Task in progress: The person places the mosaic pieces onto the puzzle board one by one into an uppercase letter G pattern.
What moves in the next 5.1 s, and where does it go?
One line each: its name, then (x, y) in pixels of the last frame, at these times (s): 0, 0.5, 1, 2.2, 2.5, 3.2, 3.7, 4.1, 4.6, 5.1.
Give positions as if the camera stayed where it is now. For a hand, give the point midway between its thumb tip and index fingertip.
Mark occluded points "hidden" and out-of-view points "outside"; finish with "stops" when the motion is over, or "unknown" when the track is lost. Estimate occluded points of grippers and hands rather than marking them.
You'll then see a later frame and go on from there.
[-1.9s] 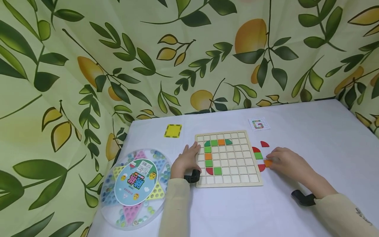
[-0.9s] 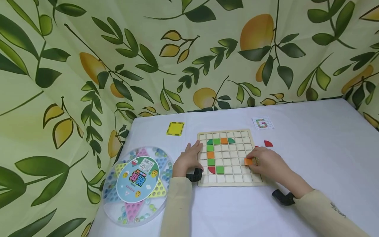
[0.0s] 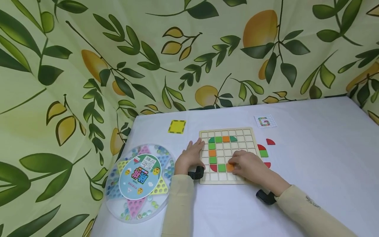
red quarter-circle tile: (268, 165) (268, 165) (267, 166) (240, 166) stops
green square tile: (264, 153) (264, 153) (264, 153) (264, 153) (264, 153) (263, 153) (263, 153) (264, 155) (265, 157) (248, 156)
right hand: (233, 170) (271, 163) (272, 164) (240, 170) (237, 170) (245, 164) (264, 156) (267, 159) (268, 160) (250, 159)

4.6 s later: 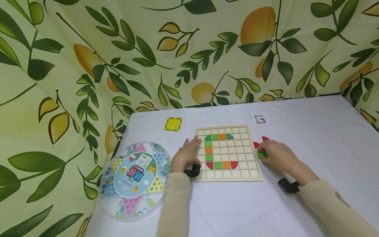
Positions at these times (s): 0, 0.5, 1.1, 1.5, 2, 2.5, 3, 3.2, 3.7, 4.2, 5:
green square tile: (261, 155) (245, 154) (233, 157) stops
red quarter-circle tile: (256, 145) (256, 145) (256, 145) (256, 145) (257, 144) (257, 144) (248, 144) (237, 146) (232, 148) stops
right hand: (264, 158) (247, 157) (234, 159) (234, 160) (242, 149) (260, 146) (250, 147) (239, 148) (232, 151) stops

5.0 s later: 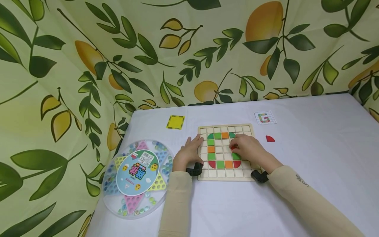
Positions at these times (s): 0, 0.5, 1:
right hand: (233, 151) (263, 139) (272, 142)

